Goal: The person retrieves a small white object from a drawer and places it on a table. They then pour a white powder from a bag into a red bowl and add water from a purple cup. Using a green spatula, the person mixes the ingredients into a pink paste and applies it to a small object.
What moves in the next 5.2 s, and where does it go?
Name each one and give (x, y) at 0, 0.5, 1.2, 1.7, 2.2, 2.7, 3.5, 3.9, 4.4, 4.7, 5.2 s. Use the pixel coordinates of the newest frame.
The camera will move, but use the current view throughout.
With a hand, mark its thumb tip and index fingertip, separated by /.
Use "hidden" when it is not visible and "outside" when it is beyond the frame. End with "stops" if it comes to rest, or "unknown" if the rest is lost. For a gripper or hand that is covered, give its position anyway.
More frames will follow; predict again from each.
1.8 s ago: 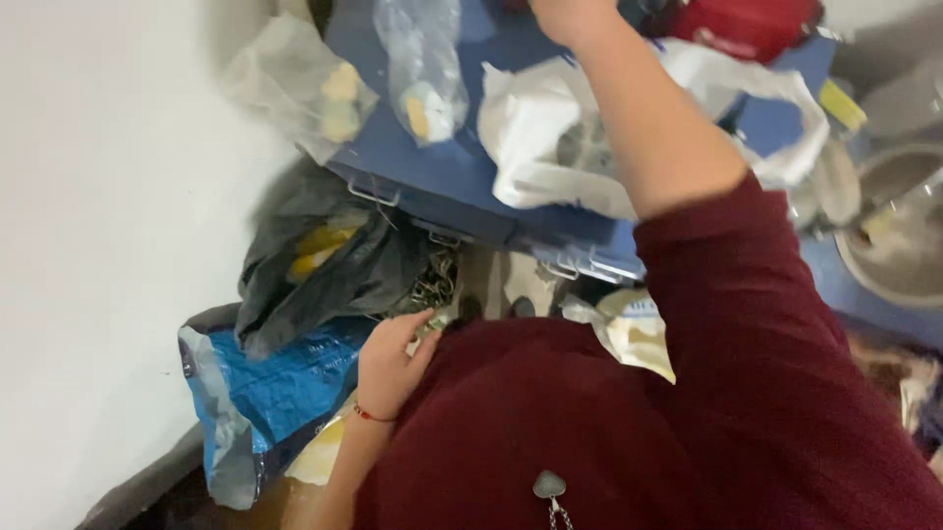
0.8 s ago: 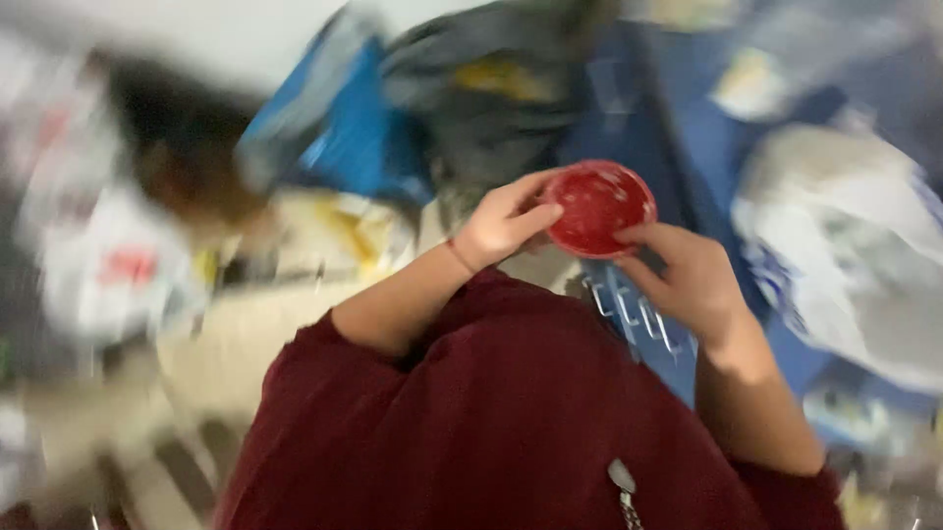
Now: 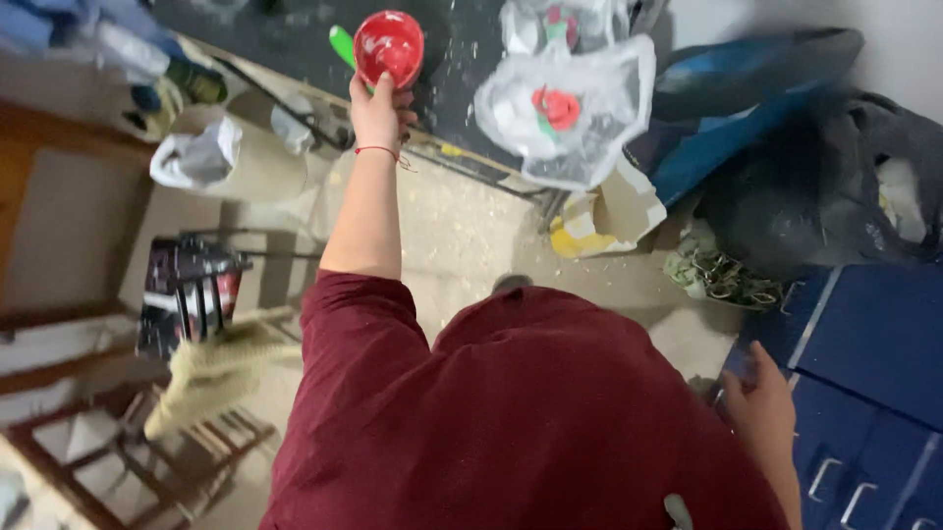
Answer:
red mixing bowl: (389, 49) (390, 9) stops
blue-fronted wooden drawer: (869, 493) (869, 493) (869, 493) (877, 528) (824, 516) (830, 528) outside stops
small perforated impression tray with handle: hidden hidden hidden hidden hidden hidden outside outside (934, 468) (734, 331) (481, 196)
left hand: (387, 78)/(378, 69) (383, 55)/(346, 27) (667, 272)/(692, 237) (742, 375)/(769, 320) (790, 397)/(836, 376) (810, 417)/(843, 430) (847, 475)/(856, 481) outside (926, 466)/outside (737, 330)/(744, 313) (467, 191)/(470, 182)
right hand: (730, 378)/(756, 346) (697, 388)/(707, 375) (813, 469)/(857, 474) (858, 496)/(884, 520) (735, 462)/(726, 464) (766, 509)/(765, 505) outside outside (942, 495)/outside (738, 341)/(755, 327) (503, 195)/(502, 187)

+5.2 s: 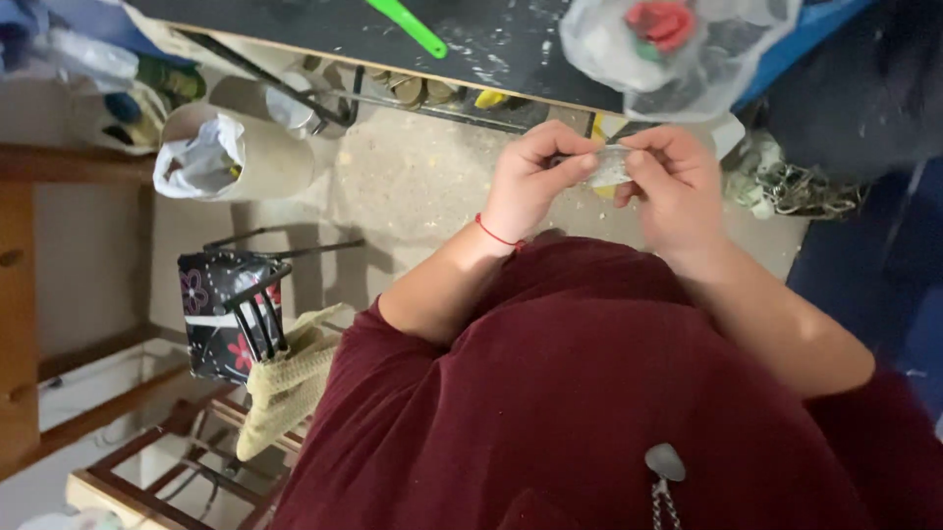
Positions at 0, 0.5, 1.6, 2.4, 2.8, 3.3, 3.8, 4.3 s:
small perforated impression tray with handle: (609, 165) (503, 6) hidden outside stops
wide metal impression tray: hidden hidden outside outside outside (936, 179) (588, 68) (539, 36)
left hand: (597, 162)/(596, 150) (489, 27)/(484, 11) outside outside outside (910, 179)/(931, 143) (586, 80)/(587, 48) (532, 65)/(531, 27)
right hand: (632, 158)/(629, 148) (668, 182)/(678, 149) outside outside outside outside/(919, 224) (623, 73)/(627, 119) (574, 55)/(570, 91)

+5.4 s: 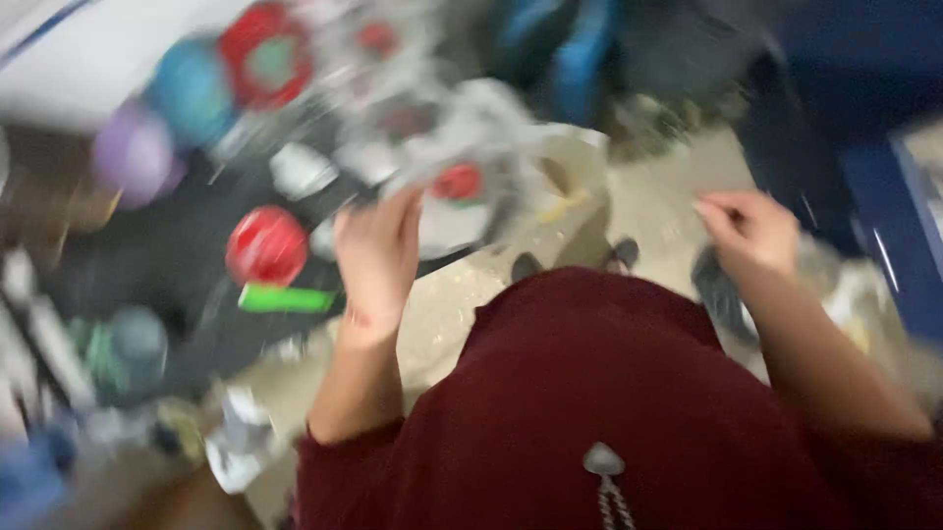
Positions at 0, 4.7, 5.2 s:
left hand: (410, 204)/(415, 215) outside outside

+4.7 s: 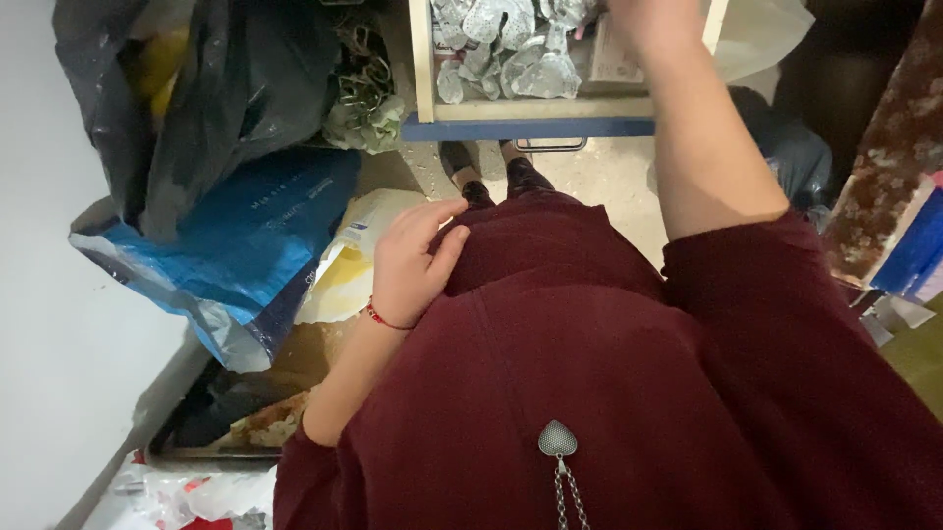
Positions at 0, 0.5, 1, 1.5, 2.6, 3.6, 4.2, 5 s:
blue-fronted wooden drawer: (557, 62) (557, 62) (557, 62) (557, 62) outside outside hidden hidden
U-shaped metal impression tray: hidden (572, 5) (529, 50) (470, 112) (421, 186) outside outside outside
left hand: (464, 227)/(467, 207) (465, 225)/(468, 203) (468, 223)/(472, 202) (446, 141)/(445, 111) (410, 208)/(418, 213) outside outside outside

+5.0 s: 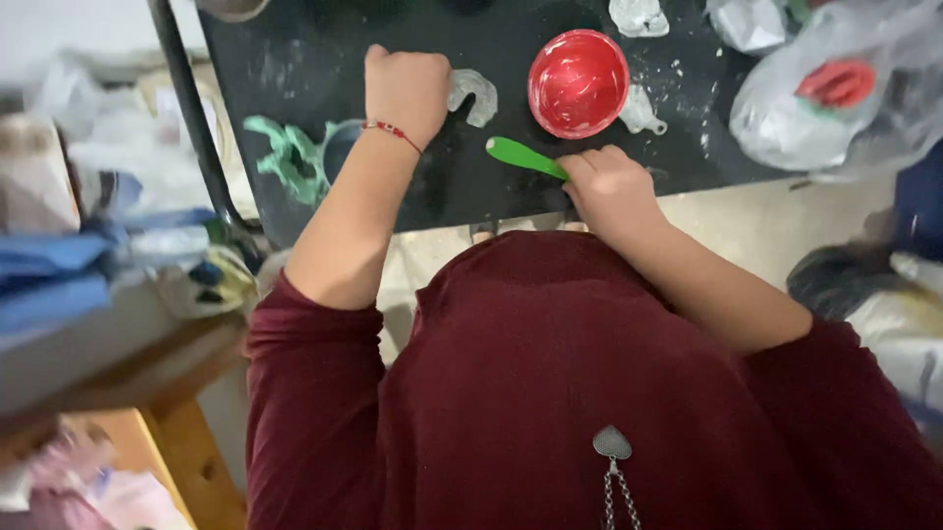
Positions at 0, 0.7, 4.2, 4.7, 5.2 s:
green spatula: (528, 158) (594, 192) (700, 162) stops
grey-blue cup: (343, 150) (378, 168) (324, 104) stops
left hand: (421, 84)/(431, 99) (383, 213)/(363, 119) unknown
right hand: (573, 181)/(568, 169) (590, 208)/(600, 200) (783, 229)/(781, 226) (587, 238)/(555, 221) (551, 366)/(517, 242)

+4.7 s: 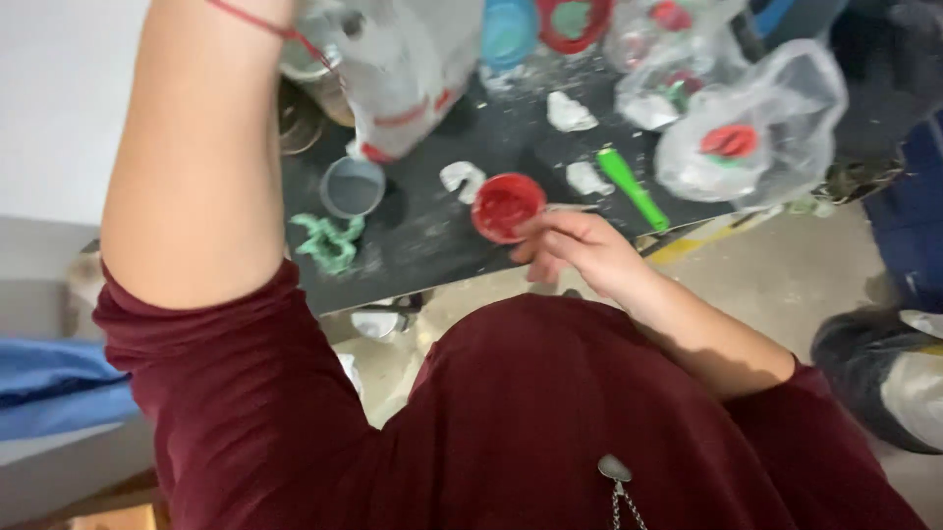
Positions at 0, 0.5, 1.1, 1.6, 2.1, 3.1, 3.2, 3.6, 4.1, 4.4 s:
white and red powder bag: hidden (473, 266) (553, 237) (590, 215) (598, 212) (601, 218) (603, 217) (580, 208) stops
right hand: (541, 235)/(518, 230) (519, 319)/(488, 240) (588, 295)/(558, 252) (634, 267)/(601, 231) (642, 262)/(609, 226) (634, 247)/(659, 214) (636, 242)/(661, 212) (623, 235)/(647, 194) (624, 233)/(644, 189) (624, 236)/(644, 184)

